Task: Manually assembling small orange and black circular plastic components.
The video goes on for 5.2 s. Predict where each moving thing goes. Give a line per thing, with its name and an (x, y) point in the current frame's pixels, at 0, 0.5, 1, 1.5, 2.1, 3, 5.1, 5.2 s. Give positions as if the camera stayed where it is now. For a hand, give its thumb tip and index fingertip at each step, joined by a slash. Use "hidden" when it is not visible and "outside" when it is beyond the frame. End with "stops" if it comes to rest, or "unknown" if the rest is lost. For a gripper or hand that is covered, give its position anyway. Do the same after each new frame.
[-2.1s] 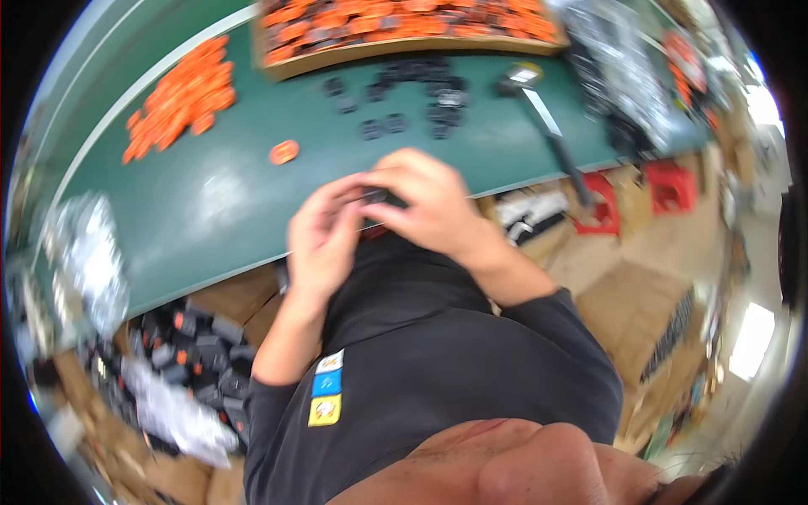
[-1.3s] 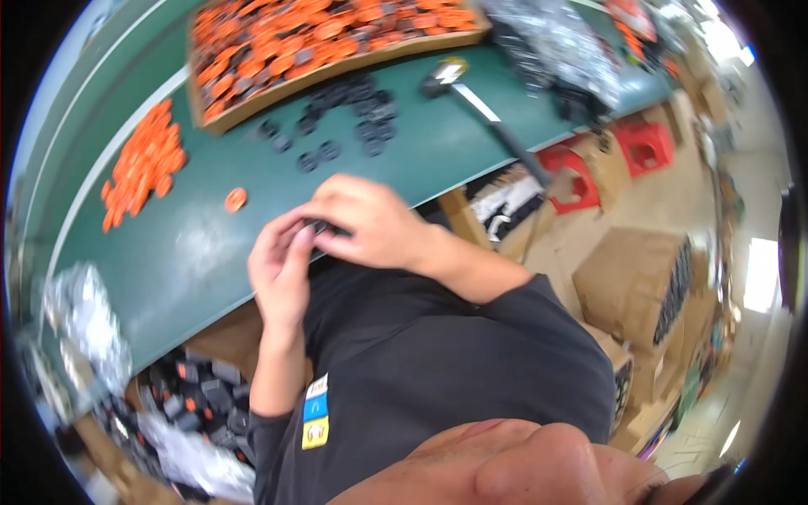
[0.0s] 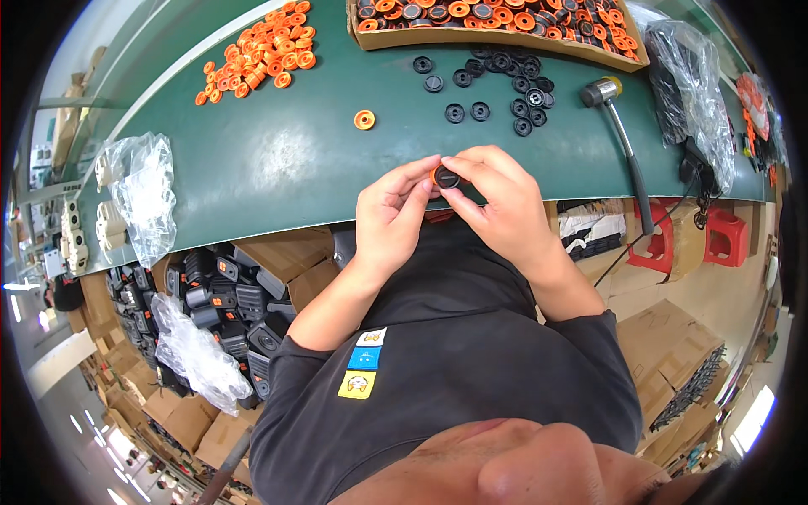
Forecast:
orange plastic disc: (438, 177) hidden hidden hidden (445, 168) (444, 179) (455, 191) (457, 192)
left hand: (427, 180)/(437, 156) (428, 181)/(434, 156) (423, 181)/(431, 159) (429, 180)/(430, 158) (435, 181)/(438, 154) (439, 198)/(435, 175) (453, 198)/(451, 181) (454, 203)/(451, 187)
right hand: (450, 190)/(450, 162) (447, 190)/(448, 167) (444, 192)/(445, 171) (443, 190)/(442, 165) (448, 188)/(443, 161) (455, 196)/(442, 178) (460, 204)/(454, 184) (460, 210)/(456, 191)

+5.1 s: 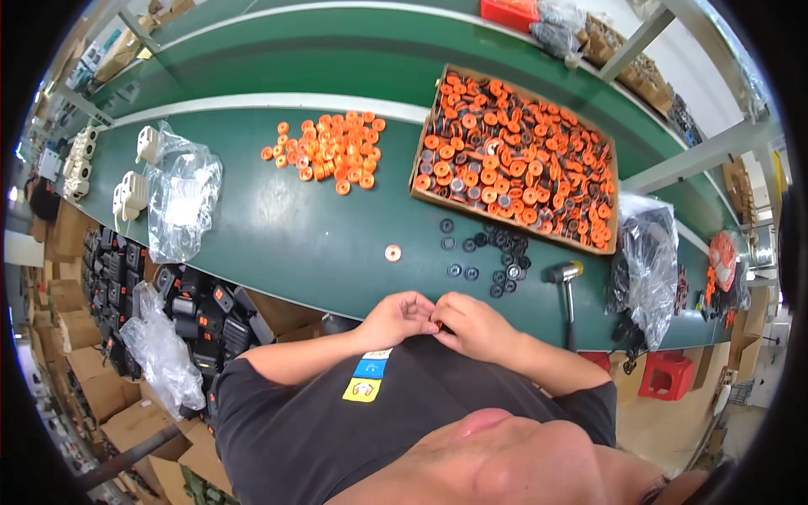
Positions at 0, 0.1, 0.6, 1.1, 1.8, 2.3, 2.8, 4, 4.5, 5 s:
orange plastic disc: (437, 323) (438, 325) (441, 331) (446, 339) (464, 269) (460, 272) stops
black plastic cap: hidden hidden hidden (428, 334) (456, 268) (463, 273) (471, 271) (470, 275) (465, 277) (462, 276)
left hand: (433, 326)/(436, 313) (433, 330)/(434, 318) (428, 350)/(427, 339) (424, 337)/(423, 325) (450, 264)/(449, 254) (453, 271)/(459, 260) (445, 272)/(455, 261) (454, 278)/(466, 258) stops
right hand: (438, 334)/(439, 321) (436, 338)/(439, 326) (431, 356)/(438, 343) (437, 347)/(446, 335) (453, 278)/(459, 256) (456, 286)/(466, 263) (465, 284)/(473, 258) (465, 287)/(472, 261) stops

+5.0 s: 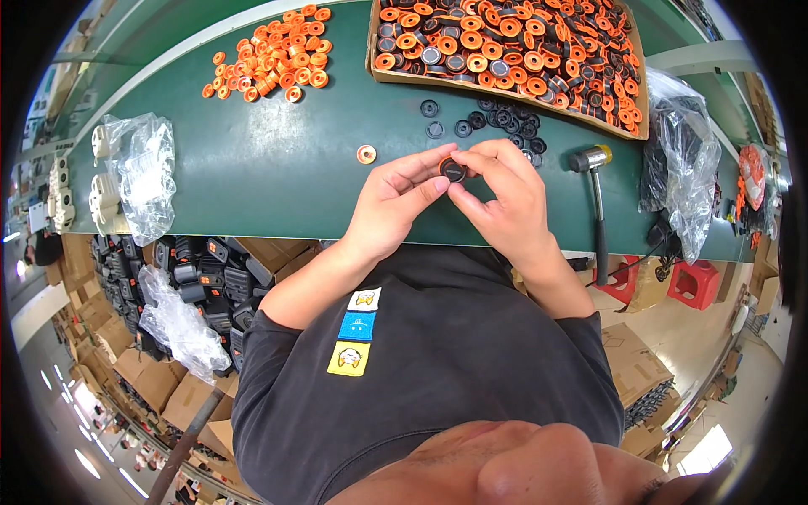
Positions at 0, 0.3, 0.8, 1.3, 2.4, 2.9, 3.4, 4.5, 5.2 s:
orange plastic disc: (446, 167) (444, 166) (444, 163) (451, 150) (460, 154) (457, 168) (456, 177) hidden hidden
orange plastic disc: (366, 154) (366, 154) (366, 154) (366, 154) (366, 154) (366, 154) (366, 154) hidden (400, 162)
left hand: (444, 180)/(454, 145) (443, 181)/(451, 146) (443, 171)/(454, 145) (445, 159)/(455, 138) (448, 160)/(452, 141) (449, 173)/(456, 145) (448, 180)/(451, 159) (381, 157)/(383, 143) (404, 165)/(406, 152)
right hand: (454, 183)/(459, 156) (452, 185)/(454, 156) (449, 180)/(451, 152) (456, 167)/(458, 143) (456, 167)/(459, 150) (467, 164)/(462, 133) (454, 181)/(459, 162) (513, 86)/(516, 53) (532, 363)/(555, 408)

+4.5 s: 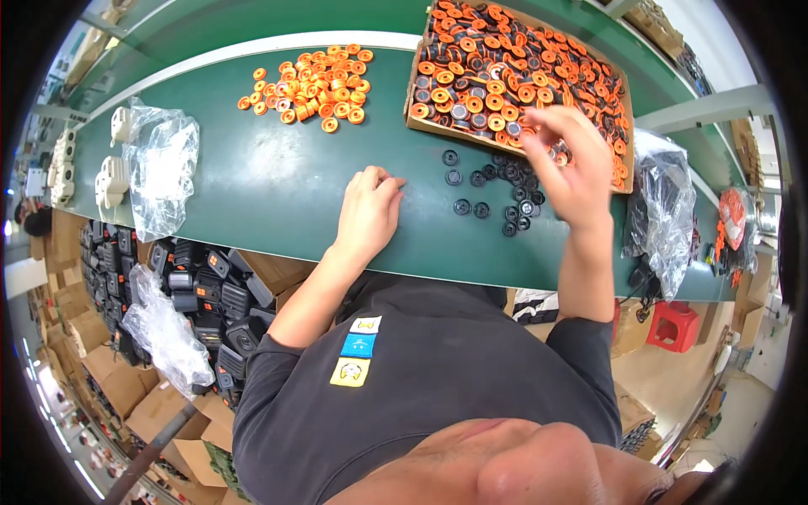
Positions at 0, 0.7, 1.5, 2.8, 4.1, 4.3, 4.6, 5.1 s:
orange plastic disc: hidden (420, 202) (428, 200) (452, 202) (464, 204) (463, 207) (463, 210) hidden
black plastic cap: (462, 207) (462, 207) (459, 207) (478, 201) (473, 206) (470, 209) (467, 211) (464, 212)
left hand: (399, 196)/(403, 184) (421, 206)/(424, 194) (427, 207)/(438, 193) (450, 208)/(461, 188) (458, 215)/(469, 190) (456, 220)/(467, 192) stops
right hand: (529, 145)/(535, 118) (549, 355)/(576, 378) (461, 221)/(464, 207) (472, 215)/(473, 184) (470, 221)/(475, 193) (468, 222)/(474, 196) stops

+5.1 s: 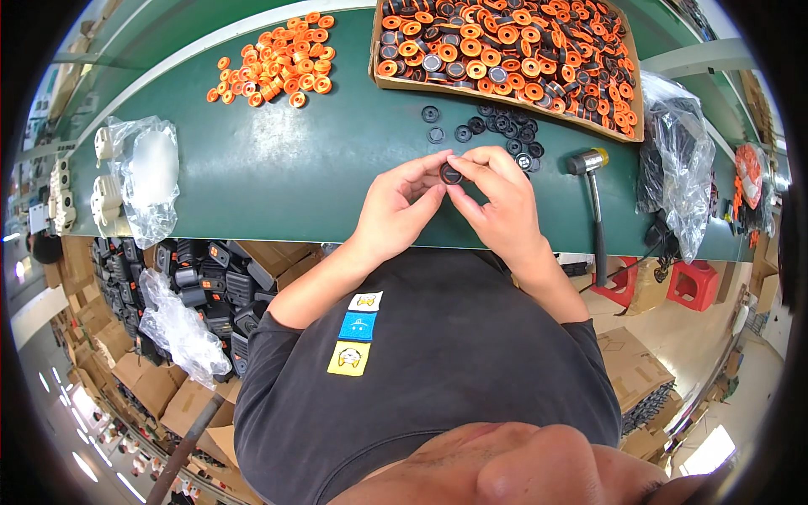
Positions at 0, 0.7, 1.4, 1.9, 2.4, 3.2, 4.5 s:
orange plastic disc: hidden hidden (458, 180) (460, 184) (460, 191) (468, 150) hidden
black plastic cap: (451, 173) (450, 167) (458, 182) (460, 181) (461, 185) (470, 154) hidden
left hand: (441, 189)/(451, 153) (445, 167)/(453, 146) (449, 185)/(458, 170) (450, 189)/(453, 165) (448, 194)/(451, 176) (427, 176)/(428, 157) (399, 163)/(393, 132)
right hand: (453, 186)/(454, 161) (454, 181)/(454, 154) (458, 189)/(463, 180) (456, 201)/(461, 167) (456, 200)/(462, 168) (474, 152)/(476, 134) (465, 180)/(460, 160)

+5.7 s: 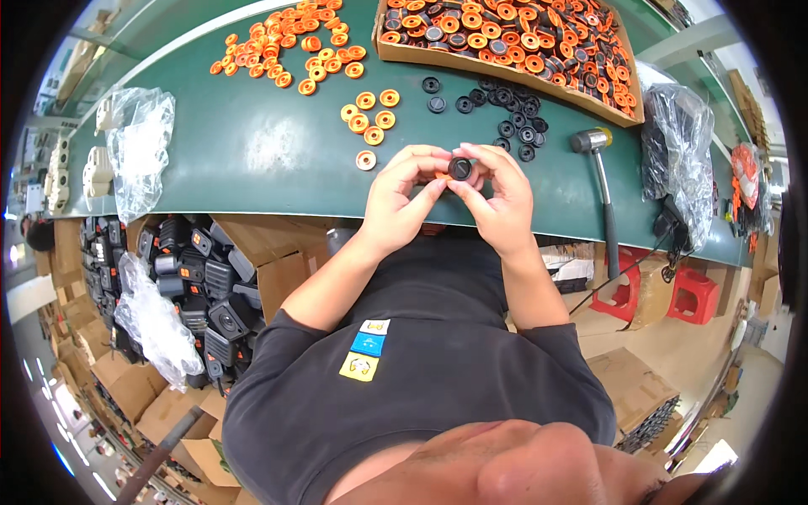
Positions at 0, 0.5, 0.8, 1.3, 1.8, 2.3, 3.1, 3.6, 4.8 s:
left hand: (444, 181)/(450, 165) (445, 177)/(455, 151) (442, 170)/(452, 149) (444, 182)/(450, 162) (447, 184)/(456, 158) (442, 183)/(455, 158) (441, 184)/(452, 156) (441, 184)/(451, 156) (439, 175)/(445, 150)

